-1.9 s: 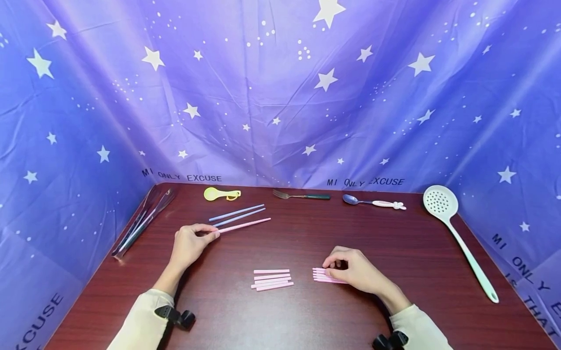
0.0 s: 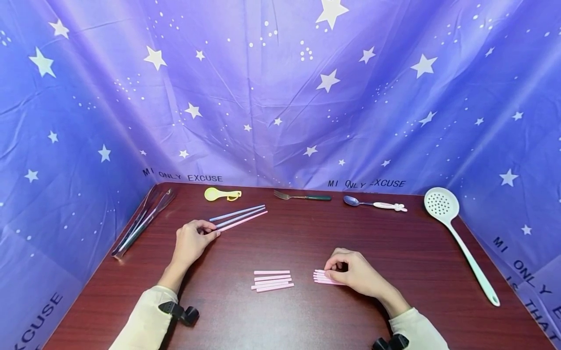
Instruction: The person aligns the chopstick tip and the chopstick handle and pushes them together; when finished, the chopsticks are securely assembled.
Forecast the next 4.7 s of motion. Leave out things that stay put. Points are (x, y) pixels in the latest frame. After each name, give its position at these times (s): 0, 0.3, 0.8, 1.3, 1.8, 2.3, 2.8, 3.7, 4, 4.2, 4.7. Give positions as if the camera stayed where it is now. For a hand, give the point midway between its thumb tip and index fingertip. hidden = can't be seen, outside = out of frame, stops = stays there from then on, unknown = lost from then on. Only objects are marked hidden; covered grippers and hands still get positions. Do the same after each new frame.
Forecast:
pink chopstick handle: (272, 272) (272, 272) (272, 272) (274, 274) (274, 274) (272, 266) (273, 245) (280, 241) stops
pink chopstick tip: (331, 271) (332, 271) (332, 270) (332, 270) (333, 270) (334, 267) (331, 252) (321, 242) stops
left hand: (220, 232) (236, 233) (275, 269) (277, 277) (277, 276) (274, 267) (275, 246) (284, 242) stops
right hand: (330, 276) (330, 275) (330, 273) (331, 273) (330, 273) (332, 270) (329, 254) (318, 245) (316, 246) stops

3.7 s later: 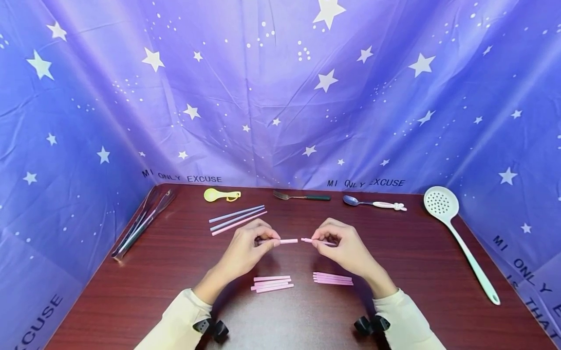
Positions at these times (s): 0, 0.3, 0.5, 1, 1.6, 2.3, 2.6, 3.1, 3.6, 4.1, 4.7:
right hand: (317, 245) (315, 246) (314, 246) (313, 247) (314, 248) (312, 250) (313, 249) (312, 246) (309, 246) (306, 247) (304, 249)

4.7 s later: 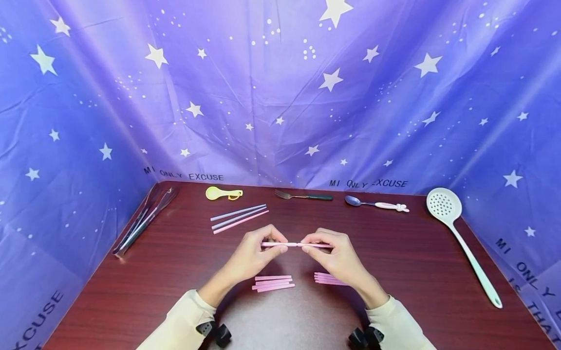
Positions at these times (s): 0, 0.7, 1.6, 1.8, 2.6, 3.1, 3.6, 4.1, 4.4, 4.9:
pink chopstick handle: (280, 244) (279, 247) (281, 249) (281, 249) (283, 250) (273, 246) (263, 250) (243, 235) (234, 231) (231, 231)
pink chopstick tip: (315, 245) (316, 250) (316, 251) (316, 251) (318, 251) (314, 246) (302, 246) (275, 226) (264, 222) (258, 221)
left hand: (290, 249) (291, 252) (294, 254) (294, 254) (295, 254) (269, 251) (251, 255) (230, 243) (224, 239) (220, 238)
right hand: (306, 249) (309, 253) (309, 257) (308, 256) (309, 255) (313, 251) (315, 248) (321, 251) (328, 258) (335, 268)

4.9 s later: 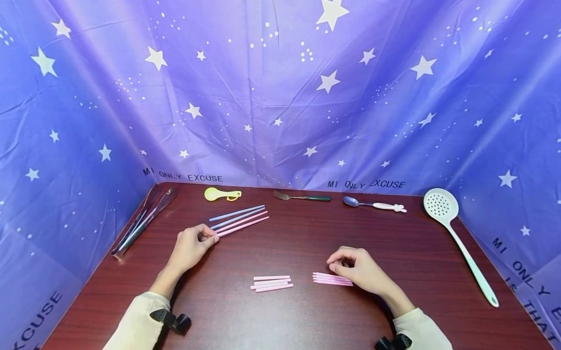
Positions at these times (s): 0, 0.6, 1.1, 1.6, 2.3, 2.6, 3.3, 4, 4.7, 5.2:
pink chopstick handle: (272, 277) (272, 277) (272, 277) (272, 277) (274, 279) (273, 280) (272, 274) (283, 243) stops
pink chopstick tip: (331, 274) (331, 274) (331, 274) (331, 274) (327, 274) (328, 274) (331, 268) (325, 246) stops
left hand: (219, 238) (220, 238) (224, 237) (270, 271) (277, 283) (277, 283) (276, 275) (287, 246) stops
right hand: (334, 268) (328, 277) (327, 279) (328, 278) (327, 278) (327, 278) (329, 272) (321, 248) (316, 249) (316, 250)

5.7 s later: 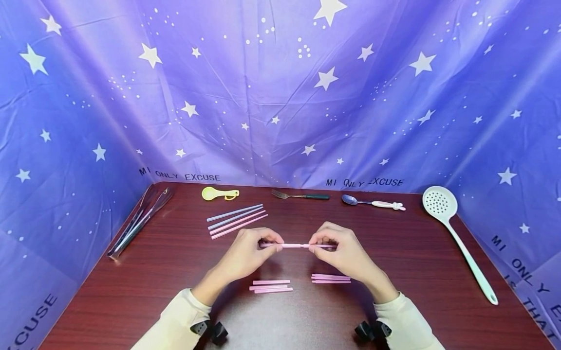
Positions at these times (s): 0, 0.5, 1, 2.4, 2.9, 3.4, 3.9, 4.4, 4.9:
pink chopstick handle: (281, 245) (280, 246) (279, 245) (280, 242) (281, 243) (283, 245) (282, 245) (260, 250) (241, 240)
pink chopstick tip: (319, 246) (318, 247) (317, 246) (316, 244) (315, 245) (317, 246) (320, 245) (300, 245) (270, 231)
left hand: (286, 248) (287, 249) (286, 248) (289, 245) (289, 246) (291, 248) (280, 250) (253, 253) (229, 247)

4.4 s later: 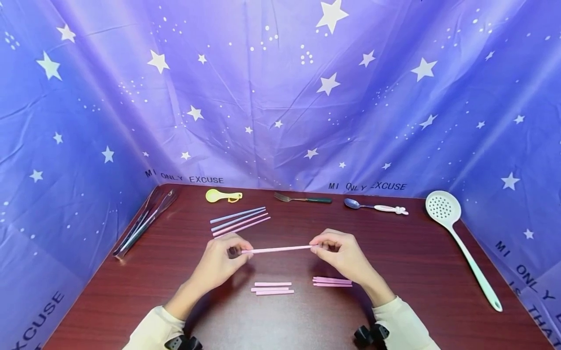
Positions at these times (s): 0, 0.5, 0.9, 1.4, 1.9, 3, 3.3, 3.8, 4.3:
pink chopstick handle: (262, 251) (244, 241) (235, 237) stops
pink chopstick tip: (302, 247) (272, 232) (262, 228) stops
left hand: (255, 255) (232, 248) (226, 243) (227, 242) (225, 242) (273, 274) (280, 284) (279, 290) (277, 285)
right hand: (316, 249) (323, 254) (330, 263) (327, 278) (326, 283) stops

